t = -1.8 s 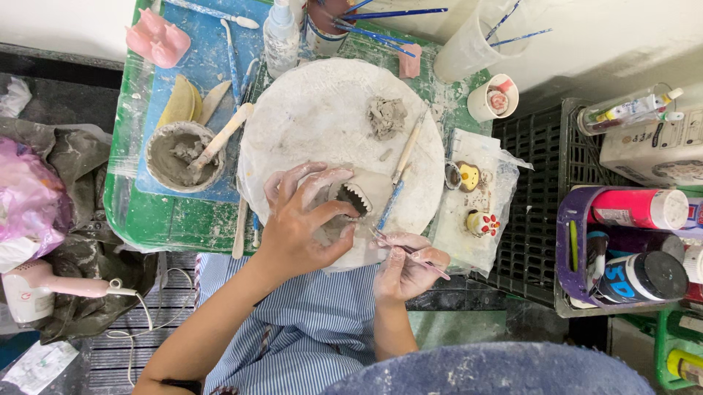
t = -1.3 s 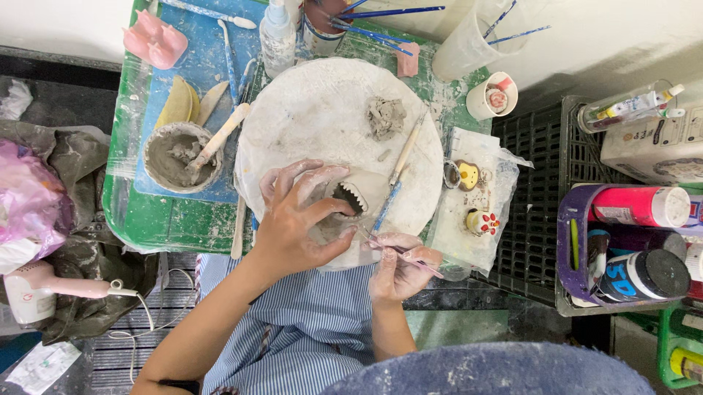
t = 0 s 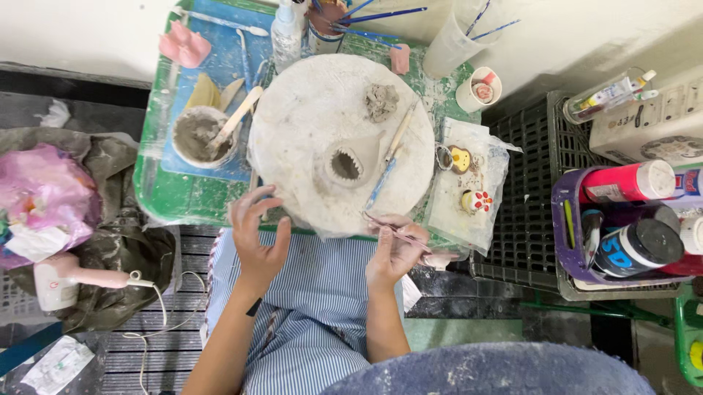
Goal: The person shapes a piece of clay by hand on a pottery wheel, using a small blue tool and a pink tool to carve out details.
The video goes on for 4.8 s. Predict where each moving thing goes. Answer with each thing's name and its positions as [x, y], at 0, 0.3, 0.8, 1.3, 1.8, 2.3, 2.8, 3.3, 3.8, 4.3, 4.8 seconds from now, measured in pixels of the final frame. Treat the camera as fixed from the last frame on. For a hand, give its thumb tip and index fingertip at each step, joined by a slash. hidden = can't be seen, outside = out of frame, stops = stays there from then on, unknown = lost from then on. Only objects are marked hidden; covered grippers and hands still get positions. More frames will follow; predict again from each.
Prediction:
pink sculpting tool: [400, 234] [405, 241] [404, 202] [404, 183] [399, 182] [398, 186] [401, 186] [402, 199] [412, 201] [387, 211] [388, 220]
gray clay sculpture with teeth: [347, 163] [347, 163] [347, 163] [347, 163] [347, 163] [347, 163] [347, 163] [338, 174] [331, 176] [332, 171] [340, 161]
round white pottery wheel: [342, 145] [342, 145] [331, 159] [335, 155] [333, 155] [333, 157] [334, 156] [337, 157] [336, 158] [339, 154] [333, 138]
left hand: [286, 217]/[278, 199] [298, 227]/[289, 201] [310, 252]/[304, 227] [314, 250]/[307, 224] [314, 250]/[307, 225] [313, 251]/[306, 225] [305, 243]/[298, 217] [336, 198]/[331, 166] [338, 191]/[340, 169] [338, 199]/[341, 168] [345, 196]/[346, 168]
right hand: [386, 226]/[403, 226] [394, 234]/[407, 231] [387, 195]/[389, 187] [382, 178]/[387, 173] [382, 176]/[386, 170] [382, 182]/[386, 171] [387, 183]/[387, 171] [416, 189]/[409, 190] [391, 195]/[408, 188] [372, 203]/[389, 201] [373, 208]/[388, 208]

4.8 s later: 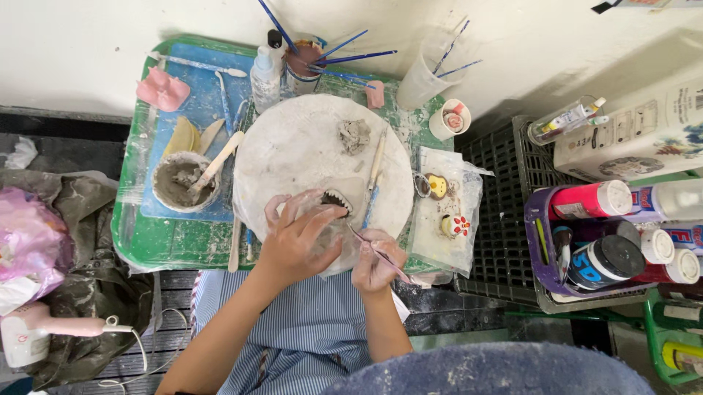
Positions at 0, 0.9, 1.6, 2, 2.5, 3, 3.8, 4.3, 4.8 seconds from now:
pink sculpting tool: [381, 255] [373, 254] [373, 257] [373, 257] [378, 260] [395, 247] stops
right hand: [366, 244]/[380, 243] [361, 243]/[373, 245] [362, 243]/[373, 247] [361, 246]/[374, 249] [365, 247]/[374, 250] [387, 245]/[395, 239] stops

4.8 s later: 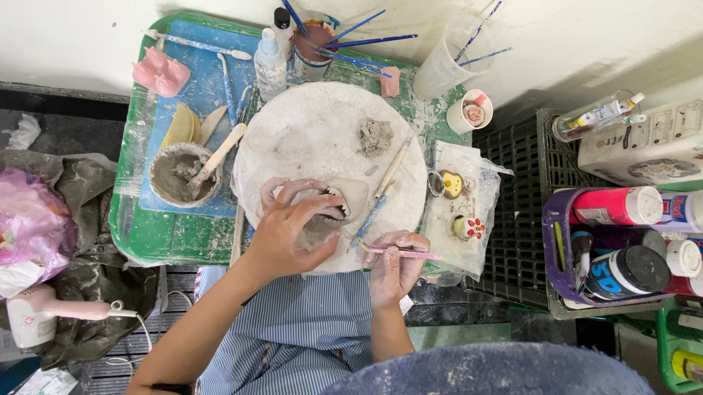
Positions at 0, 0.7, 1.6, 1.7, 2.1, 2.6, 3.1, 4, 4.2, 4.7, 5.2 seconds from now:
pink sculpting tool: [402, 252] [402, 251] [403, 248] [406, 250] [406, 253] [407, 256] [430, 263] [417, 230] [420, 219] [434, 219] [427, 231]
gray clay sculpture with teeth: [333, 204] [335, 204] [372, 188] stops
left hand: [336, 235]/[337, 203] [334, 228]/[336, 201] [298, 231]/[296, 217] [295, 233]/[295, 219] [307, 239]/[305, 225] [313, 248]/[311, 234] [317, 260]/[313, 245] [339, 229]/[340, 202] [328, 227]/[331, 201] [334, 227]/[339, 203] [324, 215]/[327, 195]
right hand: [392, 250]/[402, 241] [393, 248]/[401, 240] [393, 244]/[404, 236] [391, 244]/[404, 238] [393, 248]/[409, 246] [391, 250]/[407, 246] [420, 247]/[428, 239] [393, 203]/[414, 205] [396, 193]/[417, 196] [420, 200]/[435, 198] [404, 222]/[421, 216]

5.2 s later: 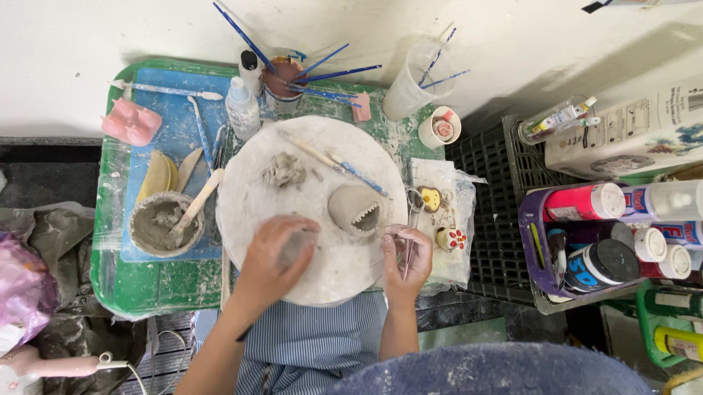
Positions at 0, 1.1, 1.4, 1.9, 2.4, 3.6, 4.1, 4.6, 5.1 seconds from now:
pink sculpting tool: [410, 247] [390, 280] [386, 278] [391, 283] [383, 283] stops
left hand: [309, 246]/[309, 226] [318, 269]/[318, 251] stops
right hand: [387, 240]/[403, 233] [376, 264]/[392, 264] [373, 264]/[390, 264] [376, 268]/[394, 268] [371, 265]/[387, 267] stops

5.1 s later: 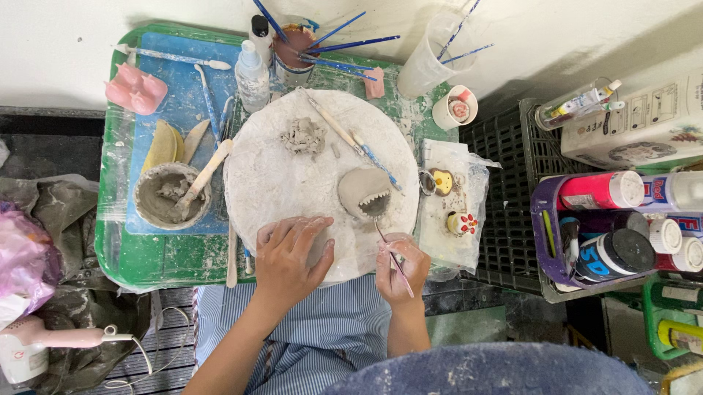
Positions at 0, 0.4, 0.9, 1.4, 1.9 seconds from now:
pink sculpting tool: [394, 261] [395, 258] [394, 259] [397, 261] [413, 278]
right hand: [382, 243]/[397, 242] [384, 243]/[396, 241] [383, 246]/[397, 244] [385, 247]/[400, 246] [400, 255]/[413, 251]

